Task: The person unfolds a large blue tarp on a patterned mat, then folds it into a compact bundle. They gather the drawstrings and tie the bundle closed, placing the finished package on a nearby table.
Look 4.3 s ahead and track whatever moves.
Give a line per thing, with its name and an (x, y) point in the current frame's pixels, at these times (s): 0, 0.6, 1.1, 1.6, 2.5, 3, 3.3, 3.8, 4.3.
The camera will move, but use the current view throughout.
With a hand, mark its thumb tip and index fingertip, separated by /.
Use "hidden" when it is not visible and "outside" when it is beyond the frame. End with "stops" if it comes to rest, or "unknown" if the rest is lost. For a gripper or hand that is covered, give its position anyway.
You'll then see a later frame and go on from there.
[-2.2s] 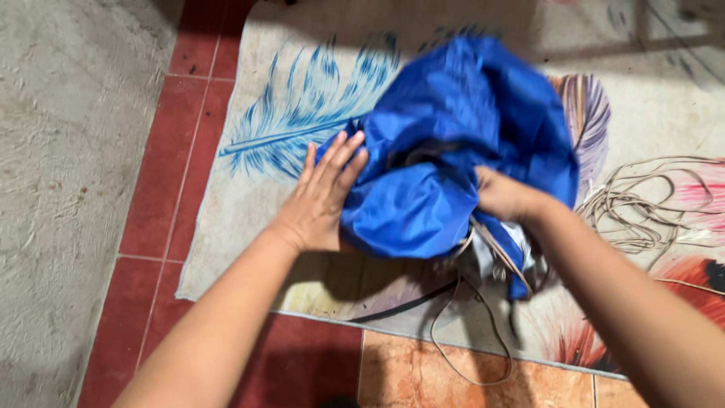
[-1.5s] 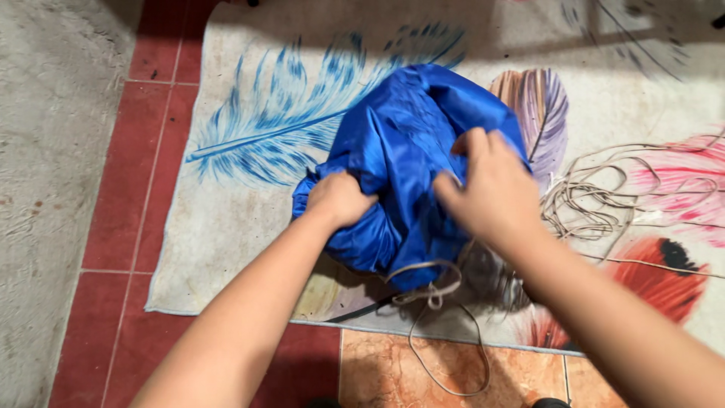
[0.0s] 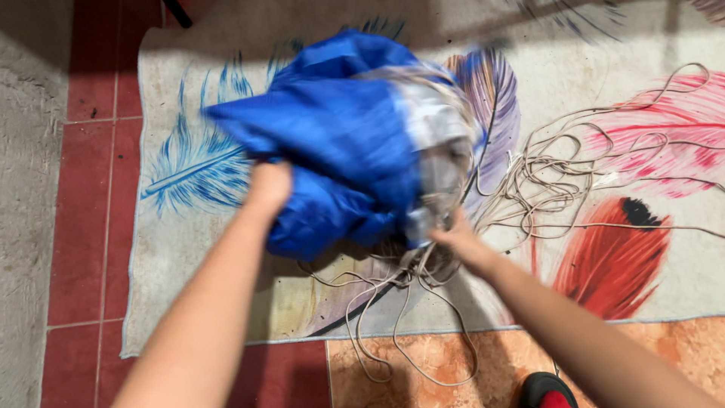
blue tarp with silver lining: (357, 145) (305, 139) (278, 126) (289, 100) (337, 167) (341, 163) (353, 160) (363, 181) (360, 175)
tangled beige cords: (544, 187) (536, 186) (548, 199) (671, 121) (588, 148) stops
left hand: (288, 157)/(284, 145) (232, 144)/(222, 141) (206, 140)/(195, 137) (207, 123)/(195, 119) (278, 169)/(268, 145) (309, 183)/(293, 161) (330, 193)/(315, 172) (358, 237)/(393, 211) (366, 201)/(362, 199)
right hand: (429, 233)/(435, 199) (371, 282)/(393, 224) (499, 230)/(498, 223) (713, 95)/(718, 72) (448, 159)/(453, 127) (373, 218)/(399, 129) (408, 193)/(404, 189) (400, 210)/(395, 219) (410, 295)/(433, 229)

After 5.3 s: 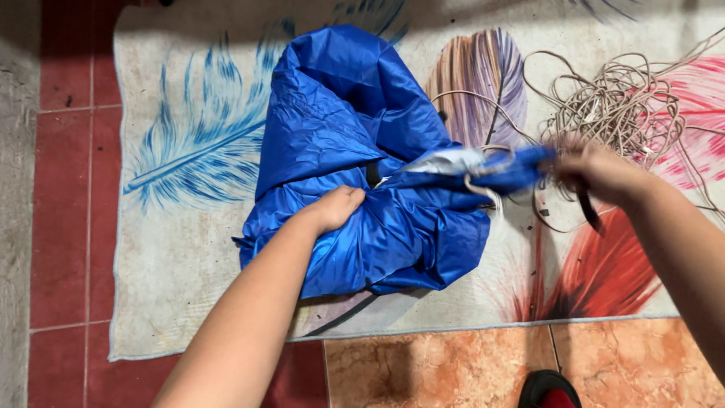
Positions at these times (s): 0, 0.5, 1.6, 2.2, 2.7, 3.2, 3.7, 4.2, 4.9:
blue tarp with silver lining: (362, 170) (361, 181) (374, 194) (360, 187) (359, 208) (354, 205) (340, 198) (344, 199) (344, 181)
left hand: (362, 196)/(359, 206) (365, 217)/(360, 227) (362, 275)/(365, 226) (334, 255)/(348, 212) (338, 297)/(371, 232) (348, 292)/(373, 249) (345, 276)/(361, 251) (355, 260)/(367, 230) (316, 224)/(262, 190)
right hand: (548, 168)/(542, 159) (411, 306)/(379, 242) (428, 245)/(395, 214) (425, 248)/(480, 213) (420, 239)/(414, 224) (462, 215)/(448, 203) (394, 290)/(405, 232) (365, 296)/(365, 226) (367, 267)/(376, 212)

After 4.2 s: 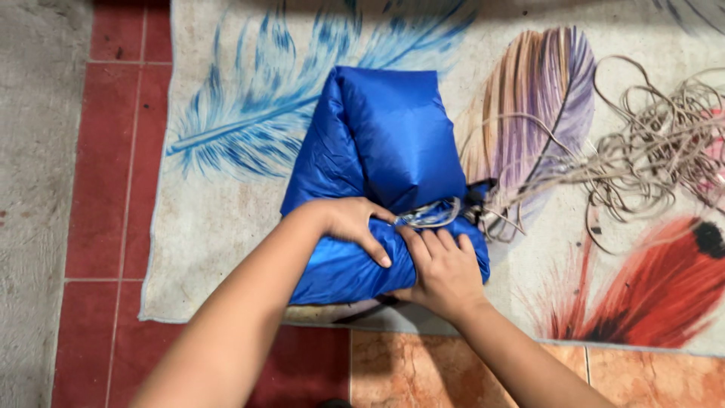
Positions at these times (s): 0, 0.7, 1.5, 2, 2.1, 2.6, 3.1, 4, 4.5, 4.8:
blue tarp with silver lining: (379, 193) (383, 174) (402, 221) (403, 227) (404, 227) (393, 213) (395, 218) (396, 228) (398, 237) (405, 240)
left hand: (386, 260)/(398, 226) (350, 219)/(297, 176) (350, 245)/(339, 263) (346, 245)/(348, 256) (345, 243)/(351, 256) (376, 304)/(374, 227) (379, 276)/(366, 215) (374, 251)/(355, 208) (371, 241)/(355, 216) (373, 240)/(351, 219)
right hand: (391, 295)/(399, 224) (397, 267)/(411, 209) (402, 251)/(413, 256) (425, 339)/(399, 269) (438, 329)/(396, 263) (426, 291)/(387, 228) (436, 253)/(391, 216) (407, 280)/(398, 195) (405, 282)/(380, 205) (401, 265)/(385, 205)

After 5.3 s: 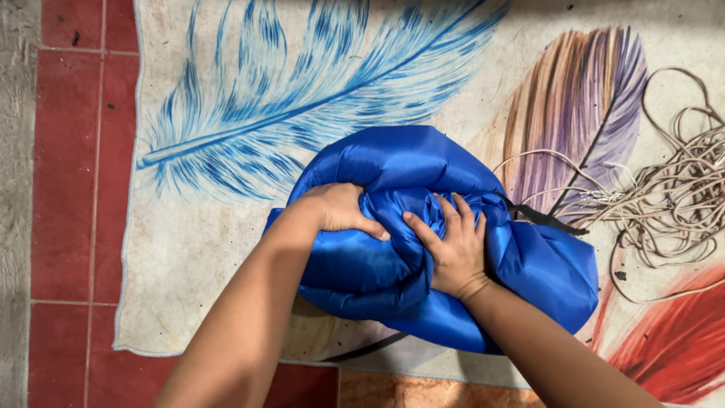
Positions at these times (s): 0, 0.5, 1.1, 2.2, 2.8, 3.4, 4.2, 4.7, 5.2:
blue tarp with silver lining: (419, 238) (418, 226) (424, 242) (459, 167) (458, 171) (427, 170) (429, 188) (436, 183) (438, 195)
left hand: (383, 243)/(363, 203) (385, 236)/(360, 179) (386, 305)/(375, 227) (392, 292)/(416, 192) (406, 294)/(402, 199) (400, 312)/(409, 218) (416, 294)/(397, 227) (425, 284)/(404, 221) (394, 148)/(354, 91)
right hand: (403, 263)/(403, 214) (400, 251)/(402, 203) (488, 277)/(435, 197) (481, 247)/(479, 243) (588, 235)/(618, 219) (477, 194)/(463, 195) (449, 238)/(476, 251) (441, 331)/(432, 295) (428, 332)/(409, 250)

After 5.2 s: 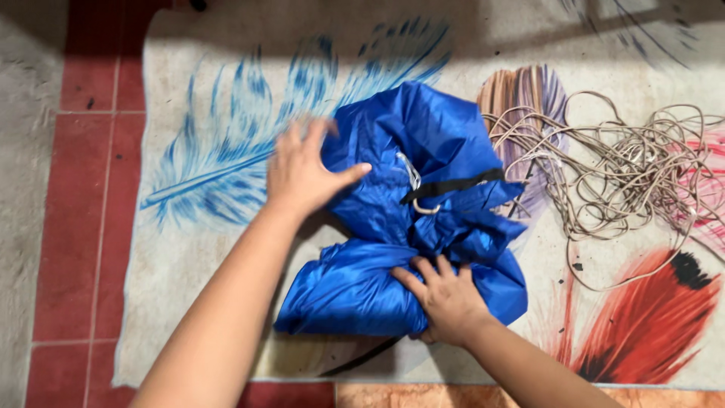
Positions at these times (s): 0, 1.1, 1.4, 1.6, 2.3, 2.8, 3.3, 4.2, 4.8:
blue tarp with silver lining: (408, 215) (414, 267) (415, 271) (416, 273) (410, 251) (428, 275) (428, 305) (433, 300) (426, 317)
left hand: (367, 179)/(333, 144) (401, 214)/(397, 211) (407, 212)/(400, 206) (410, 213)/(402, 204) (435, 264)/(442, 217) (395, 202)/(364, 148) (405, 249)/(405, 197) (437, 267)/(429, 239) (417, 359)/(451, 288)
right hand: (420, 344)/(392, 269) (422, 358)/(401, 304) (423, 361)/(402, 311) (424, 361)/(403, 315) (395, 314)/(378, 286) outside/(409, 352) outside/(398, 372) (413, 401)/(395, 327) outside/(398, 377)

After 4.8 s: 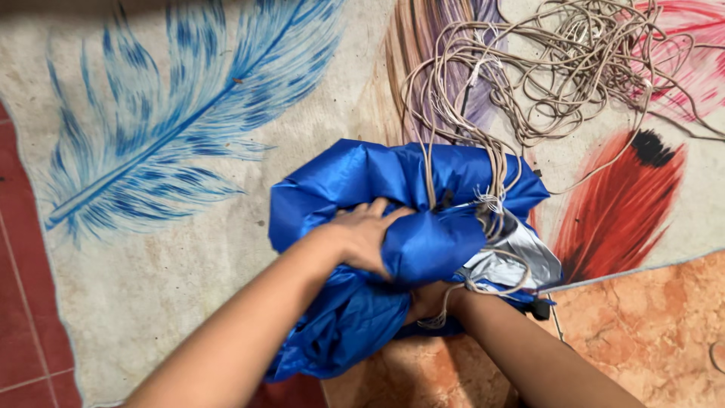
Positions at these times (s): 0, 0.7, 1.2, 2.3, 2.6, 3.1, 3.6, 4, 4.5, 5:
blue tarp with silver lining: (397, 244) (383, 243) (397, 253) (386, 262) (385, 264) (382, 265) (373, 243) (361, 188) (358, 170) (362, 178)
tangled beige cords: (555, 68) (555, 68) (555, 68) (555, 68) (555, 68) (555, 68) (555, 68) (501, 57) (578, 35) (578, 35)
left hand: (391, 289)/(418, 208) (368, 303)/(389, 216) (355, 257)/(392, 212) (364, 253)/(363, 235) (369, 256)/(367, 236) (381, 259)/(375, 235) (378, 208)/(370, 176) (328, 158)/(292, 116) (301, 128)/(270, 33) (357, 236)/(371, 242)
right hand: (408, 336)/(380, 304) (345, 198)/(331, 142) (385, 219)/(394, 217) (408, 227)/(402, 218) (402, 235)/(395, 223) (378, 260)/(379, 258) (413, 185)/(411, 189) (522, 77)/(519, 81) (421, 277)/(391, 281) (400, 279)/(377, 252)

